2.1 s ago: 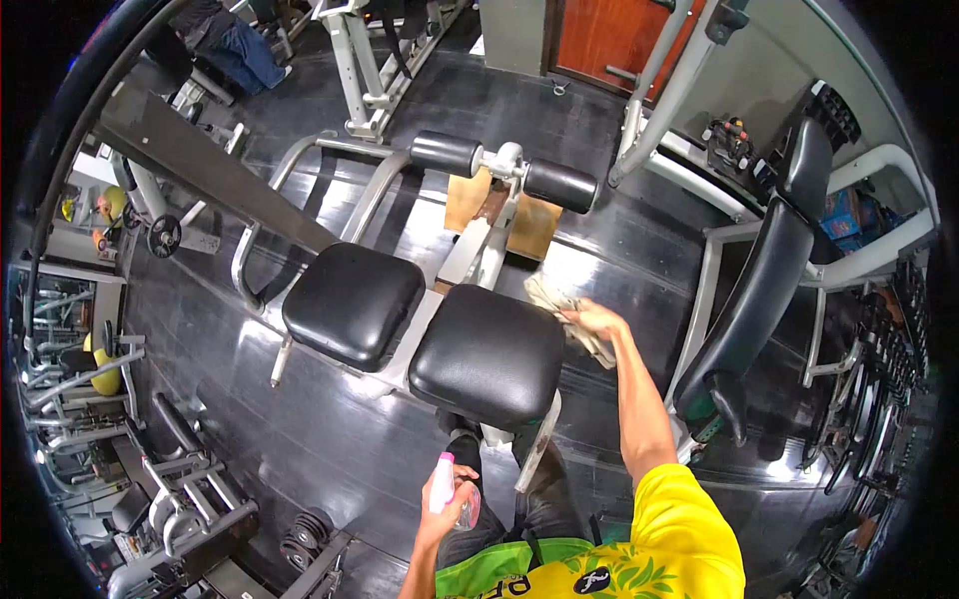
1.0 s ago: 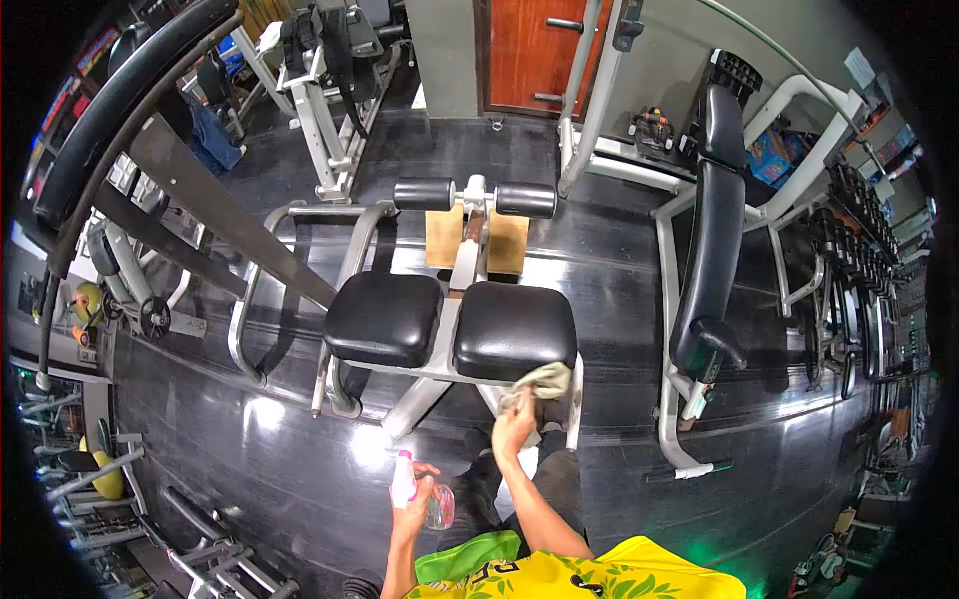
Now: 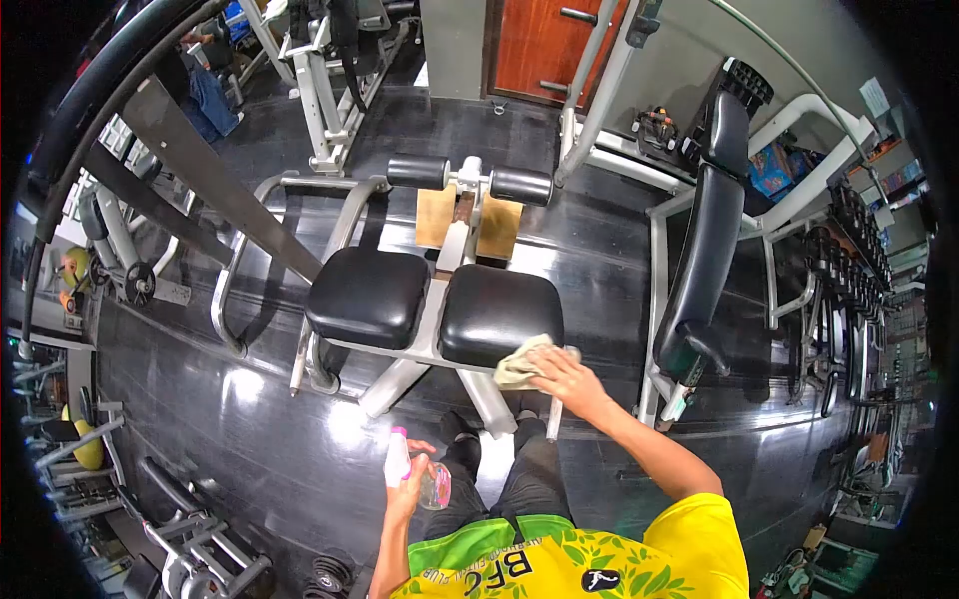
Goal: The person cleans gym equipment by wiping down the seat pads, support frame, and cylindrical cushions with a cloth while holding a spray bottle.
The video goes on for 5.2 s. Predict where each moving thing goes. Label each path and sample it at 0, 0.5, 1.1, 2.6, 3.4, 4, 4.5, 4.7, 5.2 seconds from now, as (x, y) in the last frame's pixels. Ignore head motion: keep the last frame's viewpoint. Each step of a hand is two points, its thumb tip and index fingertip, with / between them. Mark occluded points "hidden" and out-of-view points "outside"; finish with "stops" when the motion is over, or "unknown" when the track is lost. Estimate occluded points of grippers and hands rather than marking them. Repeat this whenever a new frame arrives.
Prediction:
beige cleaning cloth: (523, 364) (481, 317) (443, 339) (572, 283) (445, 281) (440, 318) (487, 352) (487, 311) (487, 281)
clear spray bottle with pink nozzle: (418, 473) (455, 476) (472, 474) (471, 443) (480, 461) (459, 465) (466, 456) (475, 455) (488, 455)
left hand: (425, 456)/(421, 447) (457, 458)/(449, 451) (471, 457)/(462, 452) (474, 429)/(465, 421) (484, 446)/(472, 440) (464, 452)/(454, 443) (471, 442)/(459, 433) (479, 440)/(468, 431) (492, 439)/(483, 430)
right hand: (549, 388)/(537, 376) (530, 341)/(502, 318) (440, 319)/(435, 316) (561, 284)/(558, 288) (450, 278)/(446, 278) (441, 344)/(443, 340) (501, 333)/(483, 321) (506, 297)/(502, 278) (483, 283)/(481, 257)

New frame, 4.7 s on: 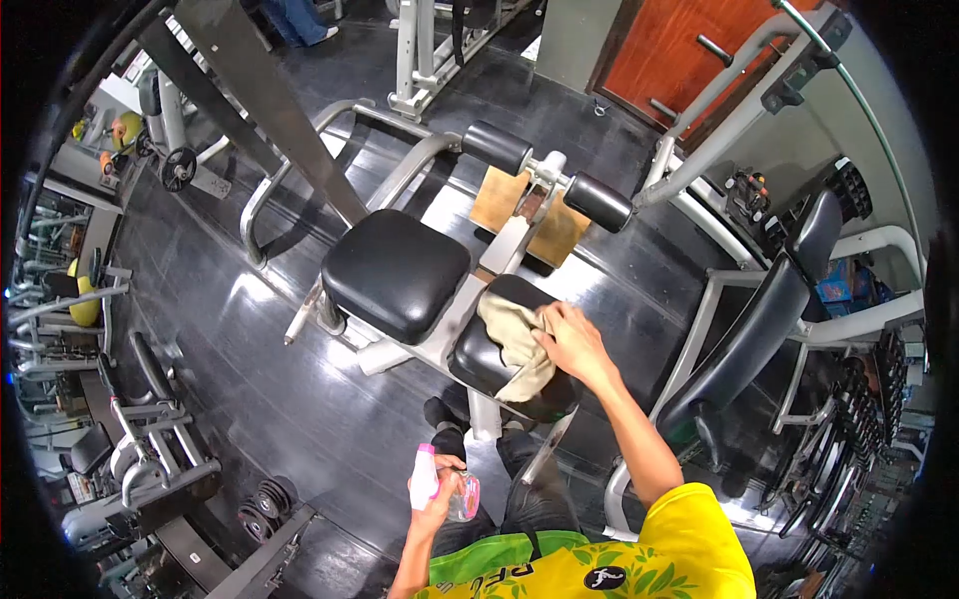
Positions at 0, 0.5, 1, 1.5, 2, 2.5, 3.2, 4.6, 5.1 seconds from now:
beige cleaning cloth: (515, 341) (529, 303) (470, 345) (478, 291) (558, 285) (515, 411) (544, 297) (570, 300) (581, 312)
clear spray bottle with pink nozzle: (445, 488) (458, 493) (449, 493) (447, 495) (450, 491) (431, 486) (374, 462) (394, 483) (417, 488)
left hand: (455, 475)/(447, 462) (469, 479)/(463, 467) (459, 480)/(452, 468) (457, 483)/(451, 472) (465, 483)/(453, 469) (447, 479)/(444, 468) (392, 458)/(389, 444) (417, 485)/(414, 472) (442, 488)/(439, 475)
right hand: (542, 336)/(545, 312) (523, 304)/(532, 274) (506, 346)/(473, 334) (502, 302)/(490, 286) (573, 294)/(568, 277) (531, 411)/(523, 393) (552, 312)/(558, 299) (573, 309)/(579, 302) (588, 324)/(590, 308)

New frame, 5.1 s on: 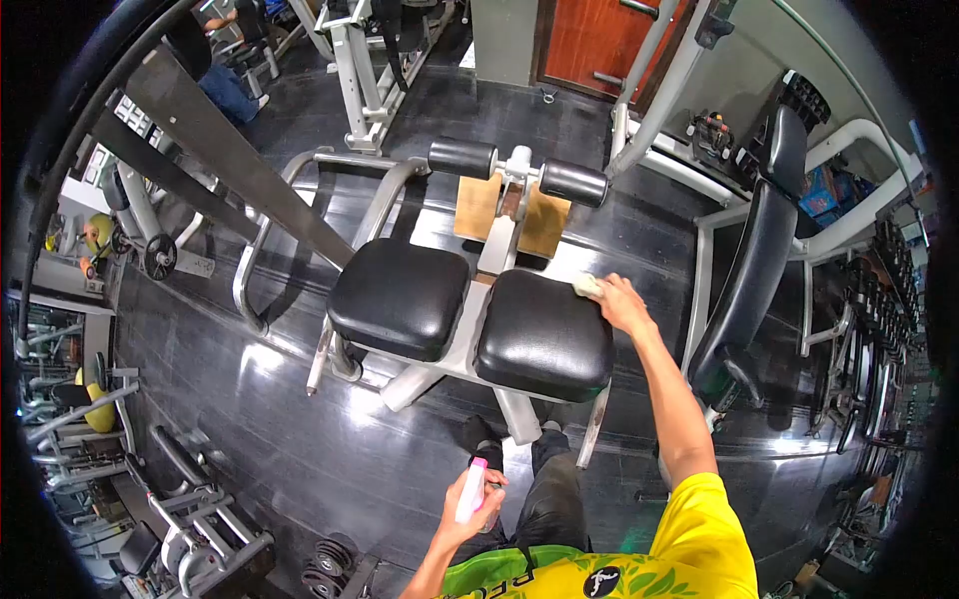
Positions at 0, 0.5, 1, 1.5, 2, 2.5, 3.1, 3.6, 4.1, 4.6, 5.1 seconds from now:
beige cleaning cloth: (587, 288) (537, 310) (591, 364) (584, 314) (619, 425) (648, 479) (667, 507) (659, 401) (598, 410) (601, 389) (560, 495)
clear spray bottle with pink nozzle: (478, 499) (491, 500) (488, 497) (511, 504) (559, 496) (570, 523) (585, 531) (601, 514) (571, 546) (569, 564) (560, 576)
left hand: (502, 492)/(496, 480) (510, 490)/(502, 480) (507, 488)/(500, 476) (525, 491)/(516, 481) (581, 488)/(573, 483) (592, 508)/(584, 510) (611, 516)/(600, 516) (628, 500)/(619, 498) (593, 533)/(585, 530) (588, 548)/(581, 544) (576, 559)/(569, 557)
right hand: (598, 296)/(594, 281) (554, 325)/(540, 300) (608, 383)/(598, 358) (594, 334)/(589, 311) (622, 439)/(619, 427) (657, 480)/(646, 472) (680, 507)/(669, 497) (663, 393)/(655, 390) (608, 425)/(602, 406) (617, 400)/(608, 386) (575, 490)/(560, 488)

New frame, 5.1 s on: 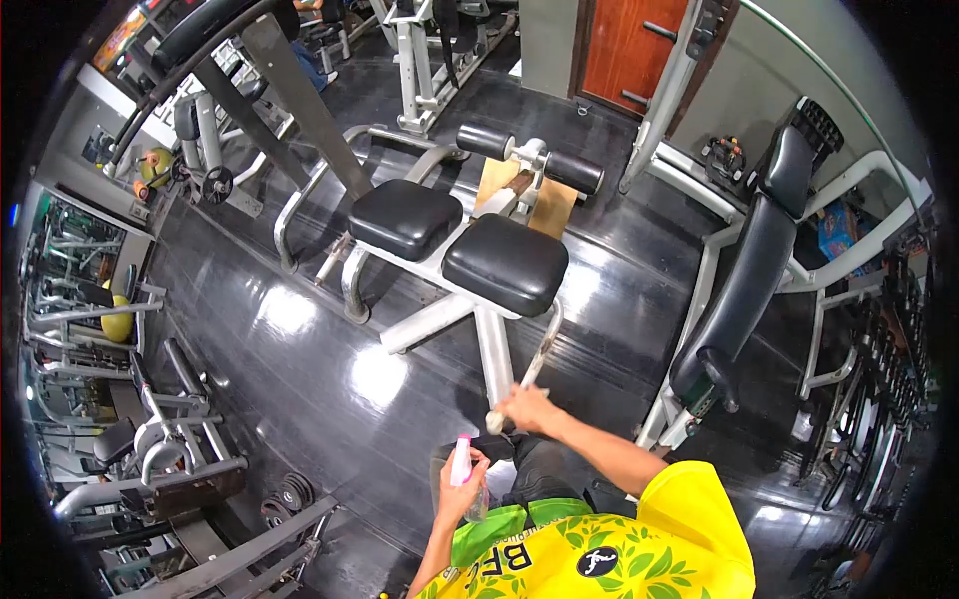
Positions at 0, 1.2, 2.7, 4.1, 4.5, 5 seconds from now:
beige cleaning cloth: (499, 418) (584, 307) (537, 353) (556, 387) (539, 334) (508, 400)
right hand: (514, 417)/(500, 411) (580, 307)/(585, 301) (524, 385)/(518, 378) (574, 377)/(568, 375) (564, 314)/(544, 315) (523, 399)/(507, 397)

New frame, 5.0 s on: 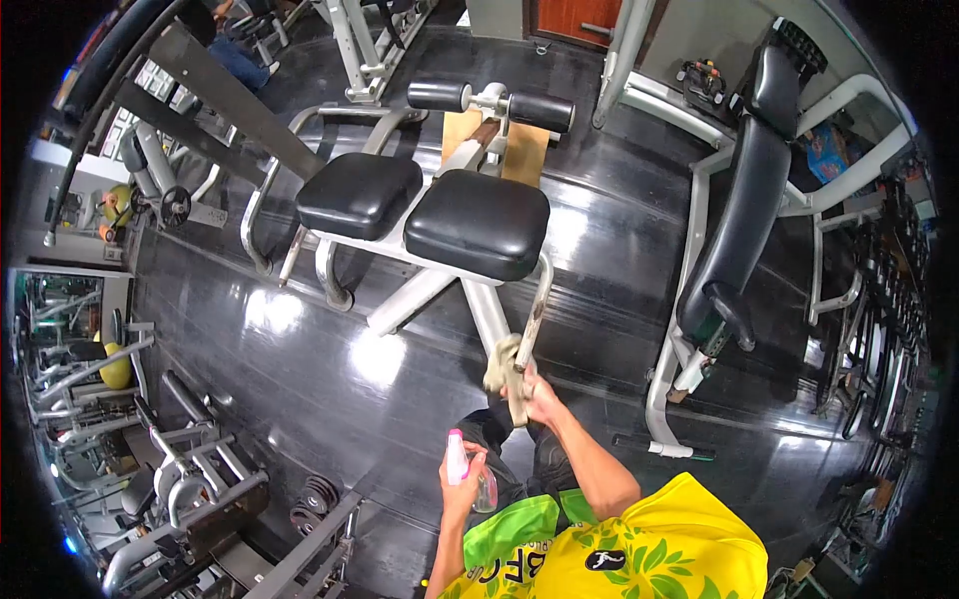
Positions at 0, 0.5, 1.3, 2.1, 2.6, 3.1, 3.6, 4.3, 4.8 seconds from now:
beige cleaning cloth: (508, 373) (541, 400) (621, 467) (777, 359) (728, 216) (637, 146) (547, 95) (522, 95) (437, 173)
clear spray bottle with pink nozzle: (469, 472) (465, 473) (474, 501) (655, 395) (624, 259) (551, 180) (516, 163) (511, 149) (437, 139)
left hand: (482, 454)/(476, 448) (483, 459)/(477, 452) (508, 496)/(501, 481) (677, 385)/(661, 361) (638, 239)/(617, 228) (545, 159)/(543, 167) (503, 153)/(504, 159) (505, 137)/(505, 142) (433, 130)/(429, 138)
right hand: (523, 369)/(506, 369) (559, 388)/(547, 393) (650, 468)/(631, 452) (795, 359)/(782, 334) (749, 205)/(725, 195) (650, 126)/(629, 135) (549, 78)/(542, 93) (522, 78)/(515, 91) (459, 172)/(434, 170)

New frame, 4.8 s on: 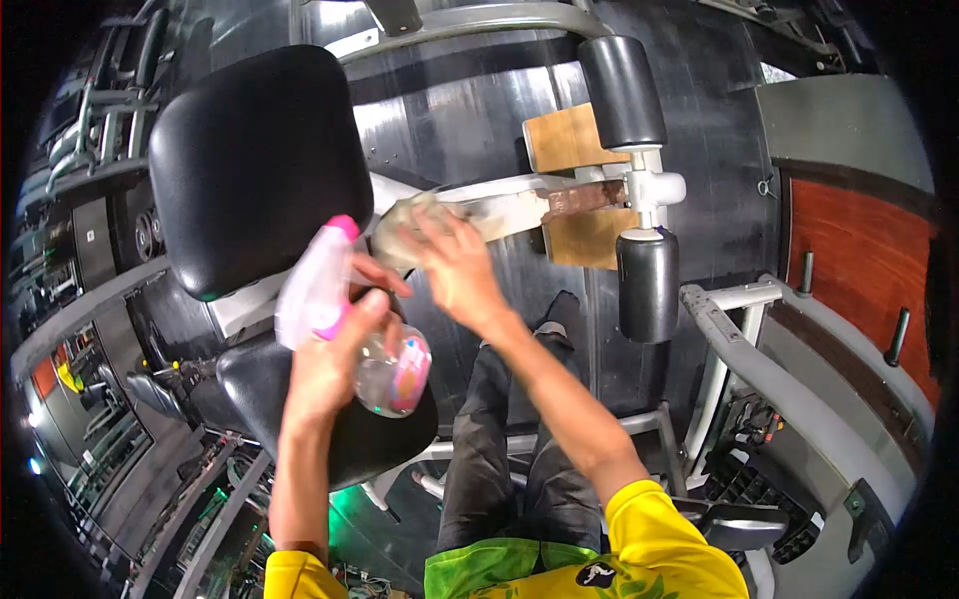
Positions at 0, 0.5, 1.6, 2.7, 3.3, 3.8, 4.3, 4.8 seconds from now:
beige cleaning cloth: (408, 231) (515, 201) (479, 218) (549, 195) (464, 209) (433, 253) (574, 254) (493, 226)
clear spray bottle with pink nozzle: (357, 329) (272, 284) (300, 267) (308, 260) (314, 261) (319, 259) (307, 263) (302, 255)
left hand: (383, 293)/(378, 275) (220, 239)/(246, 210) (278, 237)/(301, 212) stops
right hand: (435, 262)/(407, 227) (524, 232)/(514, 202) (479, 251)/(482, 193) (561, 246)/(550, 220) (519, 252)/(492, 231) (475, 277)/(457, 258) (592, 246)/(592, 225) (496, 245)/(487, 209)

